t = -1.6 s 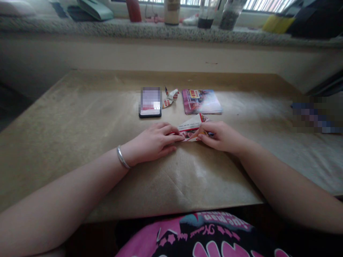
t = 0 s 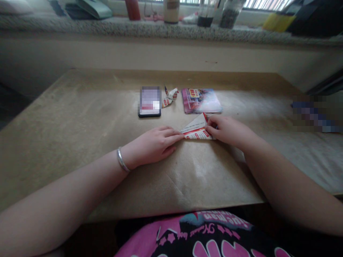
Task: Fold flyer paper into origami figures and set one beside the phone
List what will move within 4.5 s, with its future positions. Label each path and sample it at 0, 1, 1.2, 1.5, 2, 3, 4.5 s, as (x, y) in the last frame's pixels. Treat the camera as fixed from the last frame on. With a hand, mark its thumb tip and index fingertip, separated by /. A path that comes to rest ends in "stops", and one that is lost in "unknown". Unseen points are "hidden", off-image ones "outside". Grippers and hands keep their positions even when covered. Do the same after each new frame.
red and white folded flyer paper: (199, 128) (188, 133) (188, 133) (188, 133) (183, 134) stops
left hand: (176, 147)/(187, 138) (176, 145)/(183, 139) (176, 144)/(182, 140) (175, 144)/(179, 140) (177, 145)/(179, 140) (173, 145)/(174, 142) (176, 145)/(181, 141)
right hand: (206, 128)/(209, 131) (190, 133)/(194, 134) (190, 132)/(194, 134) (190, 132)/(194, 133) (184, 134)/(188, 134) stops

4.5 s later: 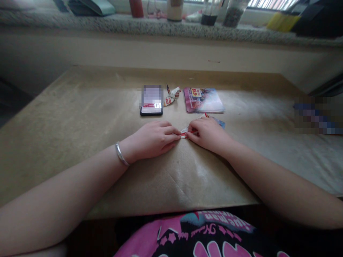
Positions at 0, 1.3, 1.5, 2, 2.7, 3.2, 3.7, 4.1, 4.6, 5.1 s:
red and white folded flyer paper: (185, 133) (191, 125) (191, 125) (191, 125) (192, 124) (191, 123) (191, 123) (191, 124) stops
left hand: (176, 143)/(182, 139) (175, 148)/(183, 145) (177, 148)/(182, 145) (179, 147)/(189, 140) (181, 148)/(191, 139) (181, 148)/(190, 139) (180, 149)/(190, 140) (177, 149)/(185, 146) (174, 148)/(179, 149) (173, 150)/(179, 150)
right hand: (187, 134)/(191, 134) (200, 118)/(202, 120) (200, 121)/(203, 123) (199, 122)/(201, 124) (199, 121)/(201, 120) (196, 137)/(191, 139) (195, 138)/(190, 141) (199, 136)/(193, 140) (209, 133)/(203, 135) (217, 129)/(210, 131)

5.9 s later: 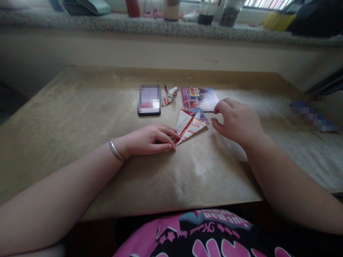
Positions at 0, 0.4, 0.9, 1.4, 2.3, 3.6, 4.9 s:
red and white folded flyer paper: (189, 125) (184, 124) (183, 125) (183, 127) (189, 125) (184, 131) (190, 120)
left hand: (171, 147)/(175, 152) (172, 145)/(171, 146) (177, 132)/(174, 133) (174, 129)/(170, 132) (169, 126)/(166, 129) (178, 133)/(174, 136) (163, 121)/(163, 122)
right hand: (213, 119)/(211, 114) (191, 133)/(189, 132) (184, 133)/(184, 133) (189, 130)/(190, 134) (199, 126)/(197, 129) (192, 132)/(191, 133) (214, 122)/(213, 123)

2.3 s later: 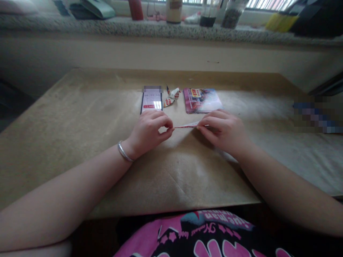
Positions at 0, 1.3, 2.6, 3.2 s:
red and white folded flyer paper: (191, 126) (186, 131) (192, 121) (193, 130)
left hand: (172, 127)/(168, 130) (180, 134)/(176, 137) (166, 122)/(165, 123) (170, 142)/(170, 144)
right hand: (201, 127)/(199, 130) (194, 133)/(193, 134) (215, 123)/(214, 124) (215, 121)/(210, 125)

